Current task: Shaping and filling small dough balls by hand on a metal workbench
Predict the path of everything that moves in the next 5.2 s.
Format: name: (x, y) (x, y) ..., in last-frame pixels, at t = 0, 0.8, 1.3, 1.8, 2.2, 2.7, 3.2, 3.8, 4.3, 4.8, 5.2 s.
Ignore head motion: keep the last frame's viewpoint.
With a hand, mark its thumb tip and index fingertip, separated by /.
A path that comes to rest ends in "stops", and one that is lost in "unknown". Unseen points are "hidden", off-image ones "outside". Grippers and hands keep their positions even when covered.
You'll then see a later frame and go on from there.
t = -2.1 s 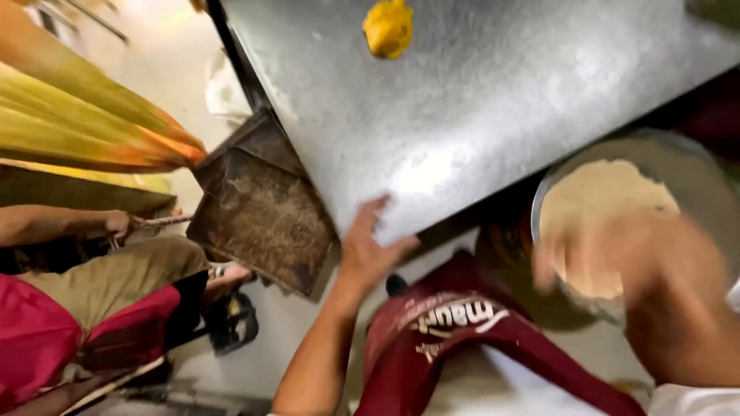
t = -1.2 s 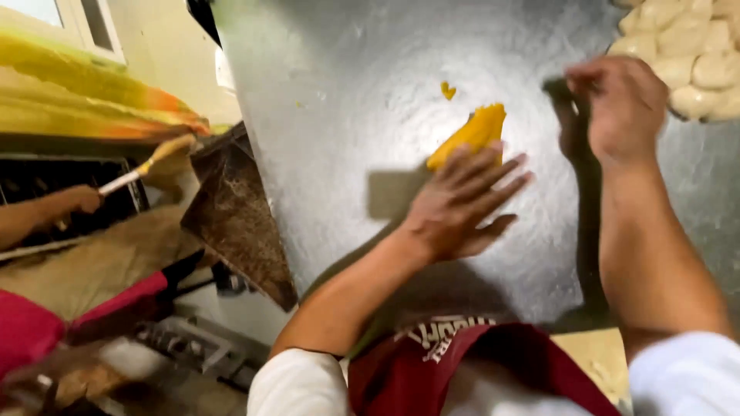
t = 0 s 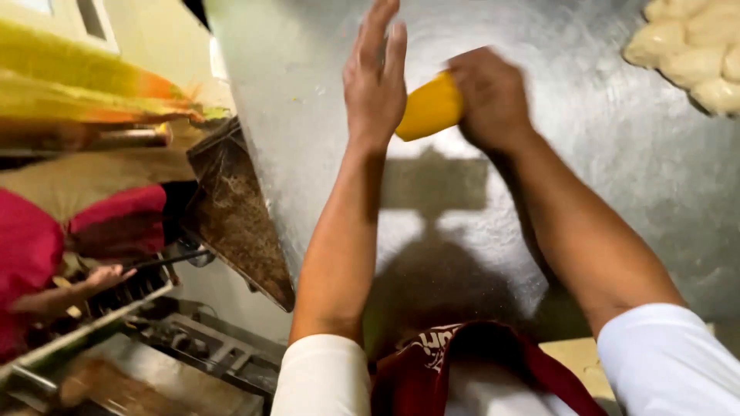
lump of yellow filling: (432, 106) (454, 35) (446, 144) (469, 174) stops
small dough ball: hidden hidden hidden outside (514, 298) (521, 302) (423, 286) (464, 304) (507, 299) (535, 280) (515, 297)
left hand: (391, 31)/(390, 6) (459, 42)/(455, 11) (494, 149)/(491, 110) (421, 262)/(421, 244) (403, 345)/(404, 336) (518, 291)/(507, 277) (423, 293)/(420, 262) (446, 307)/(464, 273) (504, 332)/(495, 255) (529, 288)/(530, 285) (521, 342)/(527, 305)
right hand: (468, 60)/(458, 54) (529, 68)/(494, 44) outside outside (511, 290)/(517, 256) (535, 177)/(533, 152) (540, 152)/(538, 135) (484, 323)/(480, 283) (506, 323)/(504, 298) (555, 302)/(557, 277) (551, 282)/(551, 245)

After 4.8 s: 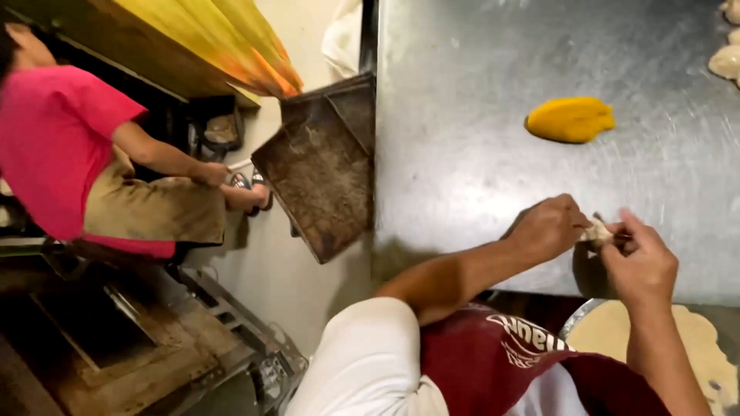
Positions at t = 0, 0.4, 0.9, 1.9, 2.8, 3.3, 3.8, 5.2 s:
small dough ball: (595, 232) (582, 229) (586, 231) (599, 247) hidden hidden hidden hidden
left hand: (590, 236)/(589, 237) (577, 274)/(593, 236) (574, 303)/(594, 260) (586, 238)/(610, 213) (480, 272)/(492, 257) (471, 255)/(478, 241) (512, 214)/(520, 198) (584, 239)/(610, 230)
right hand: (611, 253)/(616, 233) (614, 228)/(619, 198) (579, 166)/(583, 166) (608, 237)/(619, 221) (533, 239)/(576, 219) (527, 261)/(560, 224) outside (595, 111)/(595, 91)

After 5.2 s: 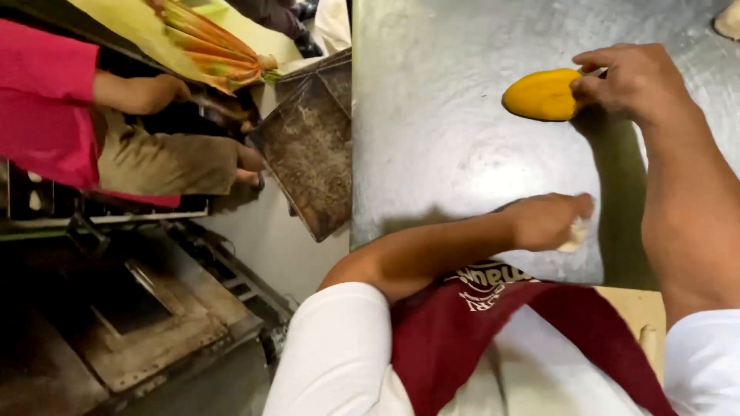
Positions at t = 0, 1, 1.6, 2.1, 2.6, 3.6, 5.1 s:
small dough ball: (572, 235) (504, 189) (551, 213) (551, 205) (548, 208) (553, 223) hidden
left hand: (555, 223)/(584, 213) (491, 184)/(509, 172) (551, 218)/(553, 203) (545, 257)/(554, 229) (533, 273)/(550, 233) (548, 220)/(562, 193) (417, 244)/(421, 235)
right hand: (574, 84)/(578, 60) (527, 190)/(525, 163) (562, 218)/(564, 210) (566, 206)/(577, 176) unknown

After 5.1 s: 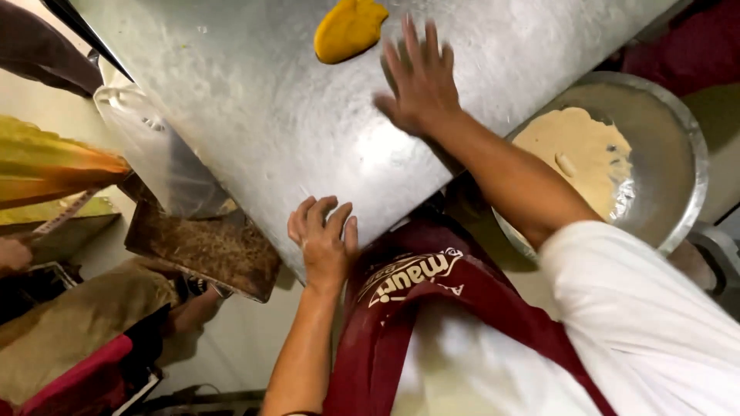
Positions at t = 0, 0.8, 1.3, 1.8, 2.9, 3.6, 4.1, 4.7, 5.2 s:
small dough ball: hidden hidden (429, 92) (425, 99) (400, 111) (430, 83) (423, 87) (419, 73) (433, 76)
left hand: (353, 219)/(350, 209) (353, 136)/(349, 124) (333, 160)/(333, 147) (420, 106)/(406, 88) (402, 112)/(397, 93) (432, 86)/(422, 72) (451, 129)/(442, 116) (448, 132)/(437, 93) (429, 84)/(416, 73)
right hand: (381, 120)/(390, 67) outside (436, 84)/(433, 72) (391, 32)/outside (416, 96)/(410, 89) (438, 84)/(436, 76) (437, 74)/(424, 43) (401, 38)/(400, 53) (448, 72)/(446, 68)

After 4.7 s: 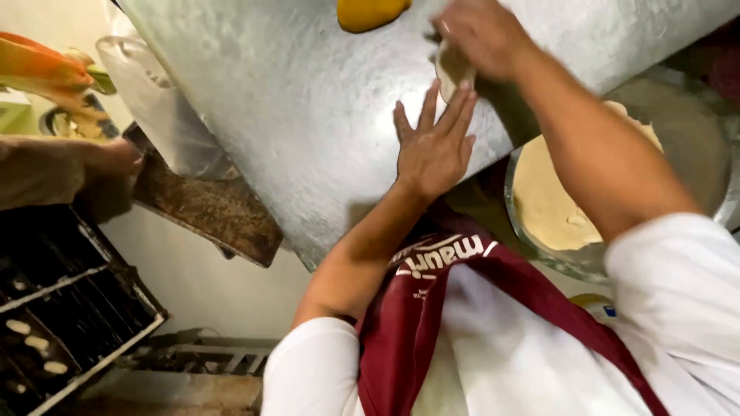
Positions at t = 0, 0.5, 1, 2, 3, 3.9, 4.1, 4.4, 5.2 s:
small dough ball: (453, 69) (468, 76) (466, 86) hidden hidden hidden hidden hidden hidden
small dough ball: hidden hidden hidden hidden hidden (452, 119) (474, 93) (370, 109) (388, 100)
left hand: (475, 138)/(470, 94) (463, 85)/(450, 71) (459, 108)/(458, 82) (339, 213)/(335, 201) (399, 64)/(401, 49) (440, 104)/(429, 91) (454, 100)/(449, 89) (374, 112)/(377, 105) (370, 102)/(389, 93)
right hand: (439, 29)/(435, 44) (486, 73)/(485, 67) (468, 89)/(468, 82) (398, 48)/outside outside (412, 39)/(405, 28) outside outside (400, 97)/(390, 66)

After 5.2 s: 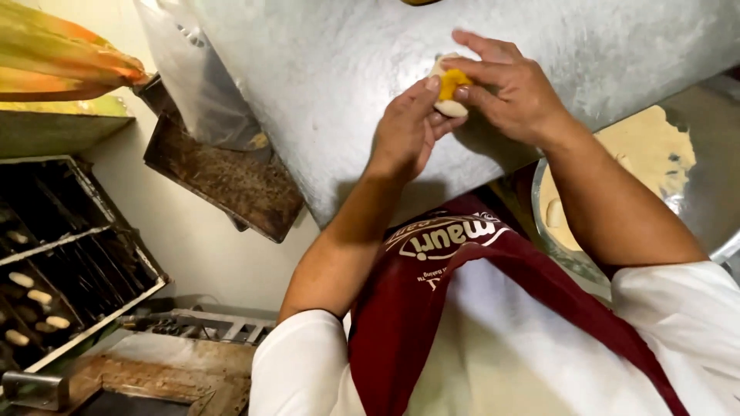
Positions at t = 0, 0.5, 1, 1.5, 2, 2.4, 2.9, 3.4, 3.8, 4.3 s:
small dough ball: (451, 86) (490, 40) (500, 67) (492, 64) (495, 62) (499, 55) (513, 62) (504, 59) hidden hidden
left hand: (433, 86)/(450, 78) (510, 64)/(475, 20) (501, 70)/(495, 54) (519, 127)/(511, 82) (517, 138)/(515, 85) (517, 127)/(508, 82) (508, 65)/(504, 23) (506, 120)/(498, 72) (483, 138)/(476, 112) (370, 192)/(362, 179)
right hand: (467, 84)/(462, 49) (506, 70)/(503, 33) (515, 64)/(506, 59) (509, 52)/(502, 26) outside/(460, 8) (510, 106)/(514, 89) (517, 42)/(518, 19) (512, 85)/(509, 69) (468, 52)/(482, 32) (428, 40)/outside

